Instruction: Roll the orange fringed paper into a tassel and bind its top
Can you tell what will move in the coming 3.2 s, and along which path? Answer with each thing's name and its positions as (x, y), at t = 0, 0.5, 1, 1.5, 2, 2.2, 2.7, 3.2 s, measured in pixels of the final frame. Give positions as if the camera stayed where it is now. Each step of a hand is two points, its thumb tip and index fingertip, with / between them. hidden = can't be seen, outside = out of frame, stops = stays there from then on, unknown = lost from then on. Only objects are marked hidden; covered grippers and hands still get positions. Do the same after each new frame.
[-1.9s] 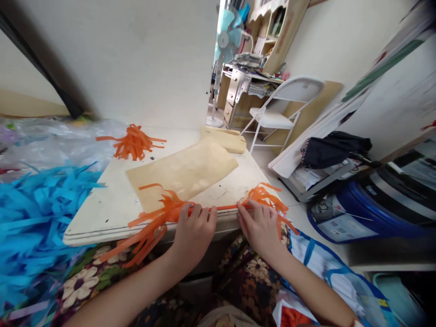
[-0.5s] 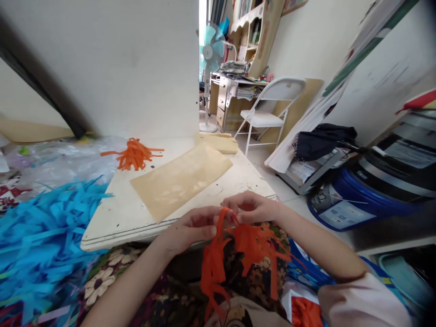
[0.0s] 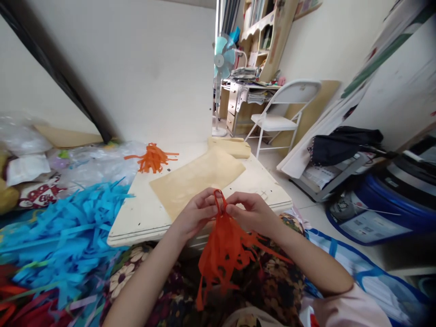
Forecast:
orange fringed paper tassel: (225, 243) (225, 241) (223, 236) (266, 244) (254, 253) (225, 270) (211, 251) (219, 240)
left hand: (220, 208)/(221, 197) (222, 207)/(221, 205) (222, 205)/(219, 201) (228, 224)/(226, 228) (222, 236)/(229, 239) (205, 240)/(209, 243) (122, 168)/(123, 169) (117, 177)/(119, 176)
right hand: (225, 207)/(223, 210) (220, 210)/(222, 210) (222, 207)/(221, 210) (239, 221)/(245, 224) (235, 241)/(236, 245) (211, 253)/(203, 250) (215, 247)/(210, 254) (222, 246)/(220, 252)

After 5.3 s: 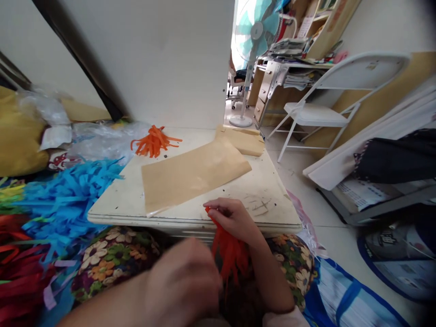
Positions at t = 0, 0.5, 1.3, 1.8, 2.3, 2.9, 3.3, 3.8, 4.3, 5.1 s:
orange fringed paper tassel: (229, 247) (221, 244) (220, 249) (218, 246) (218, 244) (218, 245) (219, 244) (218, 244) (205, 244) (202, 250)
right hand: (211, 212)/(203, 208) (207, 210)/(207, 213) (207, 209)/(208, 214) (207, 206)/(206, 206) (208, 208)/(207, 203) (205, 211)/(203, 216) (209, 212)/(206, 216) (208, 209)/(204, 209) (206, 219)/(206, 224) (205, 225)/(207, 229)

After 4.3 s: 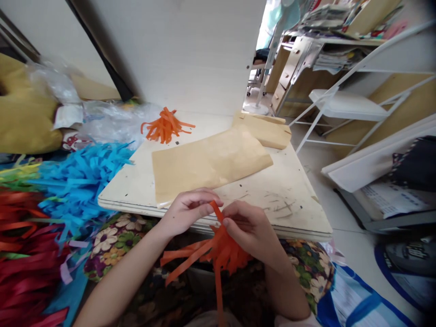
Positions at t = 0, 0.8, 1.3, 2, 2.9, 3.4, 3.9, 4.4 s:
orange fringed paper tassel: (223, 248) (220, 256) (217, 249) (233, 268) (231, 264) (222, 284) (187, 289) (185, 293)
left hand: (215, 208)/(223, 204) (214, 207)/(218, 204) (210, 211)/(208, 203) (215, 213)/(216, 215) (214, 221)/(218, 224) (214, 228)/(215, 230) (215, 238)/(217, 241) (218, 238)/(215, 237)
right hand: (224, 219)/(223, 223) (222, 226)/(225, 230) (221, 227)/(217, 223) (221, 215)/(219, 216) (222, 224)/(221, 226) (224, 232)/(220, 232) (223, 244)/(224, 244) (225, 243)/(224, 246)

